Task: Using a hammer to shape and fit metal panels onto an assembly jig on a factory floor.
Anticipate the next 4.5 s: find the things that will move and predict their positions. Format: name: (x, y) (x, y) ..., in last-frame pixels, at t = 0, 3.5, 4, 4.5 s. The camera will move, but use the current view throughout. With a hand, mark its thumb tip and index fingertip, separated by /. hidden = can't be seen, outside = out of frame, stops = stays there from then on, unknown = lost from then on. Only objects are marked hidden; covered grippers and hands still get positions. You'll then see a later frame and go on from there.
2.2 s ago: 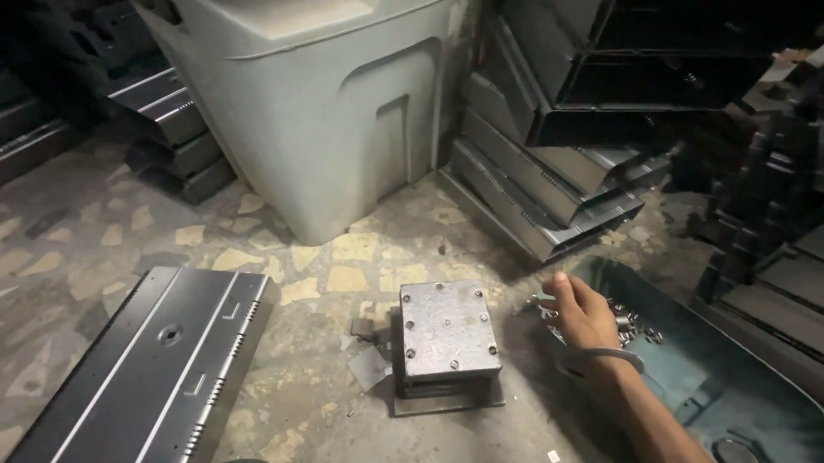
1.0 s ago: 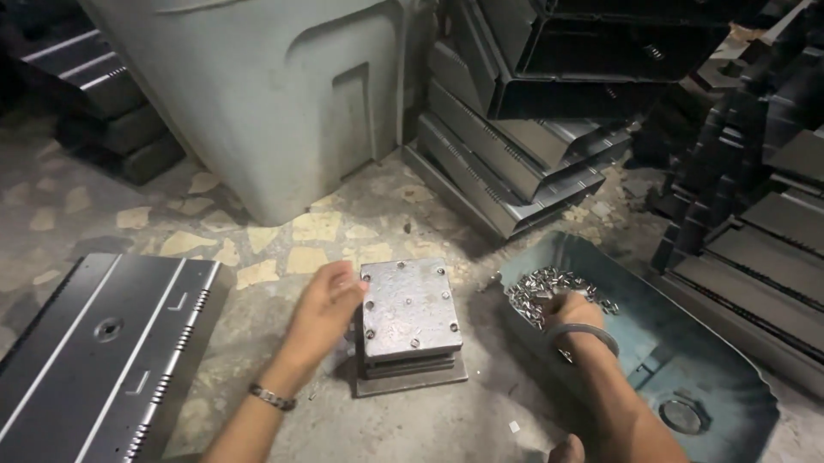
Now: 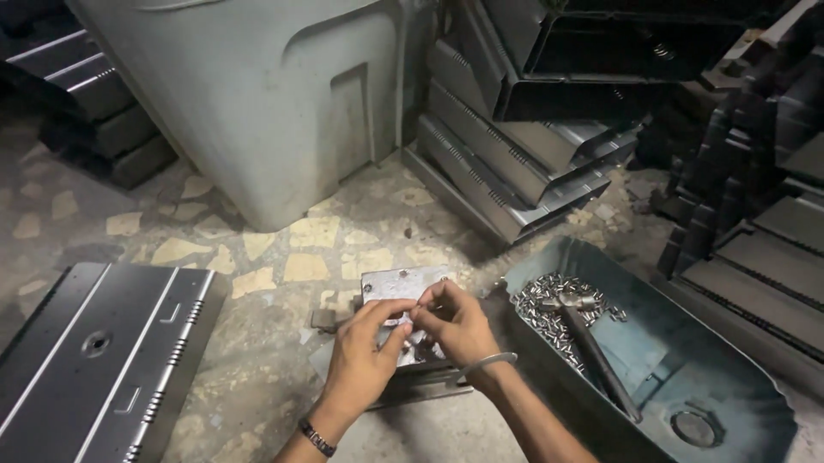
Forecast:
vented sheet metal panel: hidden hidden (430, 198) (413, 229)
small metal rivet: (415, 310) (403, 293) hidden hidden
left hand: (406, 325)/(408, 302) (403, 317)/(399, 279) (297, 265)/(341, 252) (298, 314)/(106, 129)

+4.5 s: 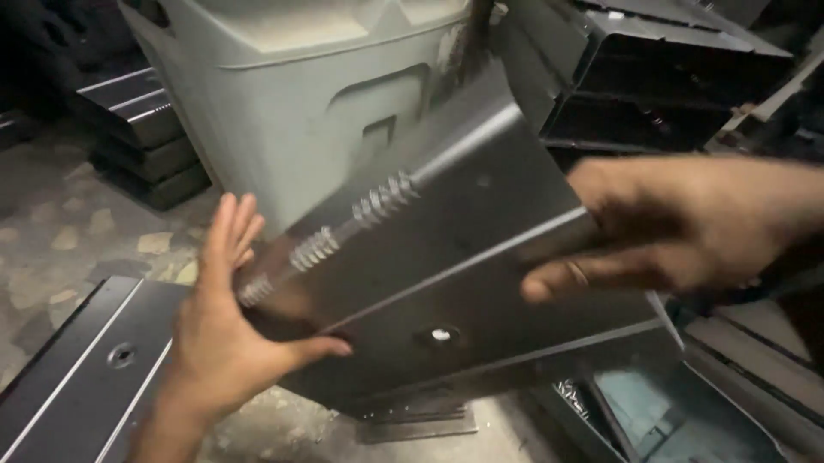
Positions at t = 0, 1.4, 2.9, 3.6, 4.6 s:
vented sheet metal panel: (451, 283) (396, 262) (411, 298) (410, 311) (394, 302)
left hand: (343, 351)/(212, 189) (326, 263)/(338, 268) (340, 302)/(342, 316) (356, 309)/(364, 325) (355, 305)/(351, 308)
right hand: (561, 292)/(553, 260) (501, 282)/(478, 266) (463, 348)/(470, 333) (534, 292)/(493, 301) (479, 333)/(469, 323)

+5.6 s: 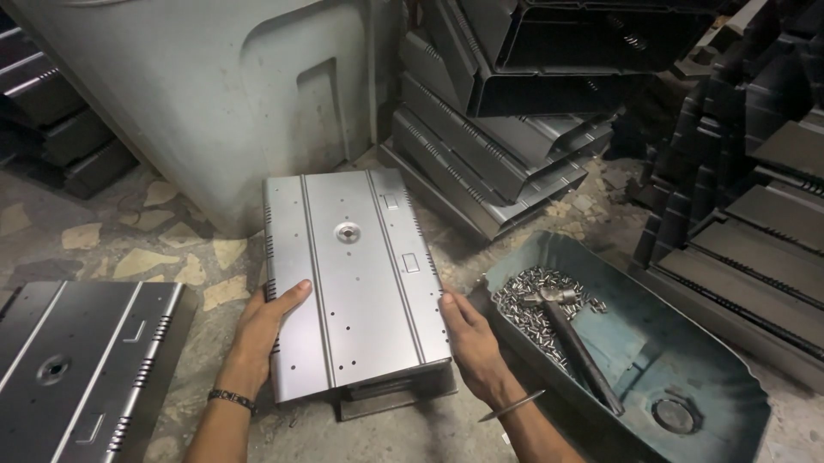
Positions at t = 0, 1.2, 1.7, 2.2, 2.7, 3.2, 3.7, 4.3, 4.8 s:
dark-handled hammer: (575, 342) (575, 342) (569, 322) (486, 301) (747, 265) (563, 224) (469, 337) (544, 324) (563, 356)
left hand: (305, 285)/(301, 283) (318, 285)/(295, 287) (318, 285)/(302, 290) (314, 285)/(310, 289) (318, 282)/(307, 289) (313, 284)/(300, 285) (316, 290)/(304, 299) (314, 289)/(306, 303) (282, 277)/(301, 286)
right hand: (445, 298)/(433, 288) (500, 285)/(504, 278) (558, 314)/(578, 310) (479, 317)/(478, 334) (580, 306)/(560, 297) (551, 272)/(549, 293) (483, 348)/(495, 374) (531, 311)/(531, 299) (533, 326)/(530, 323)

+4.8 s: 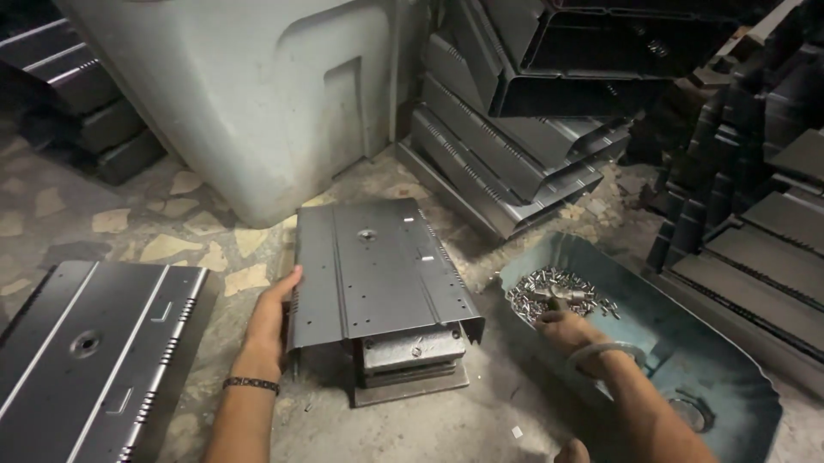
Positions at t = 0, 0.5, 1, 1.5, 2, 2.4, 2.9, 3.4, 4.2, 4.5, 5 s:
vented sheet metal panel: (376, 270) (397, 268) (386, 235) (387, 227) (387, 222) (389, 226) (383, 248) (380, 277) (371, 243) (369, 248) (368, 251)
small metal rivet: hidden hidden hidden (461, 310) (452, 307) (451, 323) (451, 336) (451, 336) hidden hidden (452, 327)
left hand: (301, 268)/(316, 278) (324, 266)/(335, 271) (288, 255)/(301, 262) (278, 248)/(292, 244) (277, 247)/(293, 242) (281, 249)/(292, 246) (297, 256)/(303, 262) (331, 291)/(339, 300) (335, 287)/(311, 266) (317, 274)/(295, 272) (303, 271)/(307, 275)
right hand: (538, 326)/(535, 324) (524, 312)/(529, 313) (545, 328)/(544, 323) (465, 317)/(464, 308) (463, 324)/(454, 310) (453, 324)/(457, 319) (498, 301)/(485, 304) (475, 287)/(455, 301) (458, 303)/(448, 282) (467, 282)/(442, 268) (454, 333)/(463, 323)

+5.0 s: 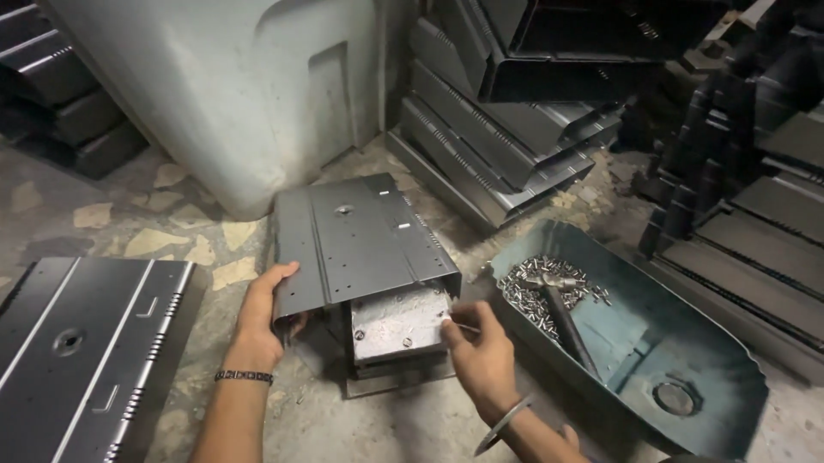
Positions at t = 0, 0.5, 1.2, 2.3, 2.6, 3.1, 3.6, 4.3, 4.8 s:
dark-handled hammer: (566, 325) (566, 325) (566, 325) (566, 325) (566, 325) (566, 325) (566, 325) (566, 280) (489, 337)
left hand: (291, 263)/(296, 267) (292, 262)/(292, 267) (289, 258)/(293, 270) (329, 272)/(303, 266) (326, 265)/(300, 253) (329, 266)/(296, 256) stops
right hand: (446, 323)/(455, 312) (448, 307)/(458, 301) (486, 285)/(486, 290) (452, 297)/(442, 282) (453, 298)/(444, 280) (453, 302)/(445, 281) (451, 299)/(449, 278) (548, 276)/(564, 299) (483, 367)/(513, 365)

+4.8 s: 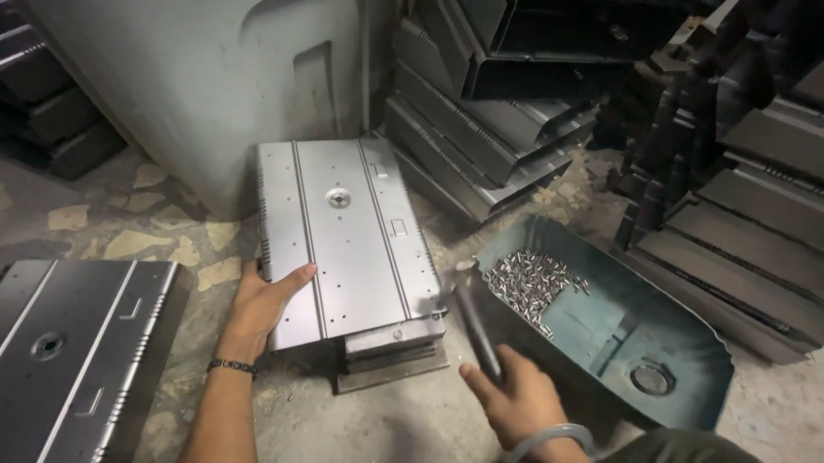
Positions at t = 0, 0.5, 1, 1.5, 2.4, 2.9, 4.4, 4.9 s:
vented sheet metal panel: (346, 237) (349, 237) (347, 239) (350, 247) (356, 250) (361, 219) (361, 256) (355, 240)
dark-handled hammer: (474, 328) (467, 345) (509, 314) (556, 279) (537, 303) stops
left hand: (315, 269)/(275, 258) (316, 269)/(280, 252) (313, 268)/(282, 252) (315, 274)/(288, 257) (286, 269)/(294, 287) (253, 233)/(266, 232) (300, 271)/(314, 284) (318, 271)/(314, 287)
right hand: (470, 360)/(499, 358) (468, 400)/(495, 371) unknown

